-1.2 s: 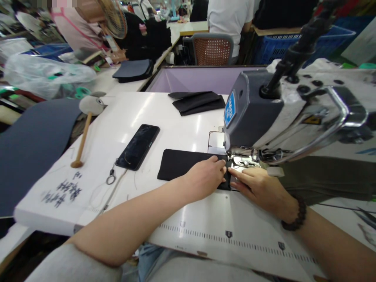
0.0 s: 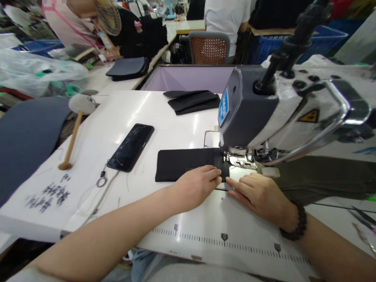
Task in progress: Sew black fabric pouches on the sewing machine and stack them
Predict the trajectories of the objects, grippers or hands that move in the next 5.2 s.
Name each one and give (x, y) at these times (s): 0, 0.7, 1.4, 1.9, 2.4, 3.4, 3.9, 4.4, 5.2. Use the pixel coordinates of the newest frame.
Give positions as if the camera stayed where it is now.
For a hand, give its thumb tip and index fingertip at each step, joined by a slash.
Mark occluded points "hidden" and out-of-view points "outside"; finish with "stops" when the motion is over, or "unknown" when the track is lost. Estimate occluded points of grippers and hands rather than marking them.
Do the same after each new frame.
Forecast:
black fabric pouch: (192, 164) (192, 145) (194, 177) (199, 209) (180, 172) (211, 150) (211, 150) (211, 149) (210, 140)
left hand: (218, 186)/(221, 180) (218, 162)/(220, 161) (209, 204)/(218, 191) (184, 229)/(207, 218) (165, 178)/(163, 162) (218, 172)/(221, 165) (219, 171)/(221, 163) (218, 170)/(221, 163) (221, 168)/(221, 168)
right hand: (230, 192)/(228, 182) (229, 180)/(226, 168) (248, 174)/(251, 182) (246, 175)/(254, 187) (242, 181)/(248, 191) (230, 186)/(226, 174) (230, 185)/(225, 173) (228, 183)/(225, 172) (229, 181)/(225, 170)

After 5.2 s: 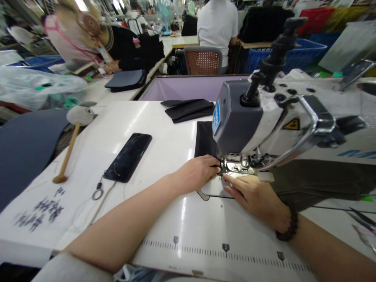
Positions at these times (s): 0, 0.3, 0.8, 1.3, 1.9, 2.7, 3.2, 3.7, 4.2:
black fabric pouch: (207, 147) (206, 141) (201, 140) (186, 173) (186, 177) (190, 175) (188, 158) (189, 155) (179, 200)
left hand: (219, 175)/(220, 174) (217, 170)/(217, 170) (218, 172)/(216, 169) (221, 184)/(216, 179) (225, 189)/(219, 182) (218, 196)/(221, 191) (215, 177)/(218, 174) (216, 169)/(219, 167) (200, 235)/(211, 223)
right hand: (228, 187)/(223, 176) (228, 184)/(223, 174) (228, 185)/(223, 173) (229, 185)/(224, 173) (231, 196)/(229, 192) (230, 201)/(227, 193) (228, 188)/(224, 175) (228, 188)/(224, 175) (237, 189)/(236, 193)

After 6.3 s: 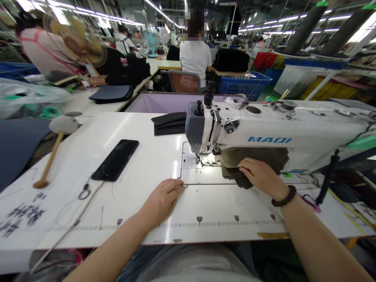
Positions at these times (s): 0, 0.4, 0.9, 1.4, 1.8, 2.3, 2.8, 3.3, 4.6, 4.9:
olive and black fabric pouch piece: (253, 162) (232, 184) (212, 208) (192, 210) (185, 221) (190, 189) (181, 191) (182, 193) (183, 194) (178, 192)
left hand: (178, 192)/(186, 189) (194, 212)/(208, 194) (198, 266)/(205, 228) (154, 227)/(164, 223) (154, 225)/(166, 219) (153, 201)/(160, 204) (152, 200)/(160, 189) (152, 205)/(157, 194) (153, 205)/(156, 192) (151, 202)/(155, 192)
right hand: (241, 167)/(238, 169) (256, 202)/(246, 198) (221, 229)/(212, 228) (229, 238)/(221, 243) (230, 216)/(224, 225) (213, 195)/(212, 190) (207, 196)/(204, 186) (207, 199)/(207, 187) (206, 200)/(208, 188) (203, 193)/(205, 186)

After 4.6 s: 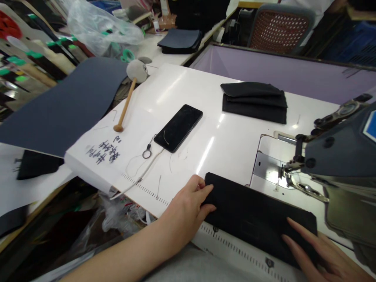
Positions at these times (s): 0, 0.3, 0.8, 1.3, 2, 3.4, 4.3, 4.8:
olive and black fabric pouch piece: (258, 218) (253, 214) (250, 212) (250, 212) (255, 215) (258, 209) (269, 163) (270, 162)
left hand: (210, 203)/(216, 188) (210, 199)/(216, 188) (212, 198)/(216, 187) (213, 199)/(216, 187) (220, 208)/(238, 204) (245, 212)/(248, 193) (277, 193)/(278, 170) (276, 189)/(278, 167)
right hand: (287, 241)/(287, 218) (292, 234)/(288, 218) (291, 230)/(287, 214) (299, 227)/(289, 214) (297, 229)/(282, 207) (272, 227)/(282, 199) (290, 214)/(280, 194) (287, 210)/(279, 191)

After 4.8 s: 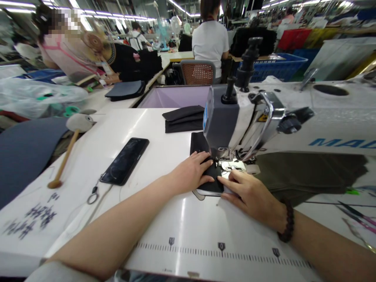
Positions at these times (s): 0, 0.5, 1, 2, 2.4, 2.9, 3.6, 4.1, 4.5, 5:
olive and black fabric pouch piece: (204, 161) (205, 159) (205, 159) (203, 155) (202, 148) (200, 144) (182, 171) (183, 181) (186, 179) (185, 170)
left hand: (214, 180)/(213, 162) (215, 179)/(214, 162) (214, 179)/(214, 162) (214, 180)/(214, 180) (213, 174)/(215, 172) (214, 171)/(215, 168) (215, 193)/(209, 187) (214, 208)/(212, 209) (212, 203)/(210, 206) (211, 186)/(213, 185)
right hand: (223, 193)/(218, 180) (223, 193)/(218, 181) (223, 192)/(218, 180) (223, 193)/(218, 185) (223, 184)/(218, 175) (222, 182)/(218, 173) (224, 187)/(219, 178) (224, 209)/(224, 205) (225, 204)/(224, 201) (223, 193)/(219, 183)

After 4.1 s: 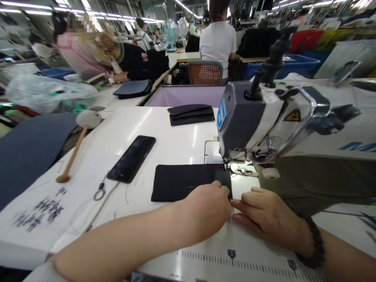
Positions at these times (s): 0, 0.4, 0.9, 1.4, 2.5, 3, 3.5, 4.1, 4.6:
olive and black fabric pouch piece: (191, 182) (193, 180) (193, 170) (192, 158) (192, 152) (213, 172) (212, 163) (212, 162) (213, 159)
left hand: (223, 212)/(220, 212) (221, 206)/(219, 209) (220, 188)/(222, 188) (218, 176)/(222, 173) (177, 146)/(179, 118) (221, 192)/(222, 184) (222, 181)/(221, 174) (222, 178)/(222, 171) (223, 177)/(224, 171)
right hand: (235, 214)/(234, 209) (236, 208)/(234, 205) (234, 196)/(228, 186) (233, 193)/(227, 181) (235, 194)/(229, 184) (236, 196)/(230, 190) (233, 193)/(228, 182) (231, 190)/(227, 179) (231, 189)/(227, 178)

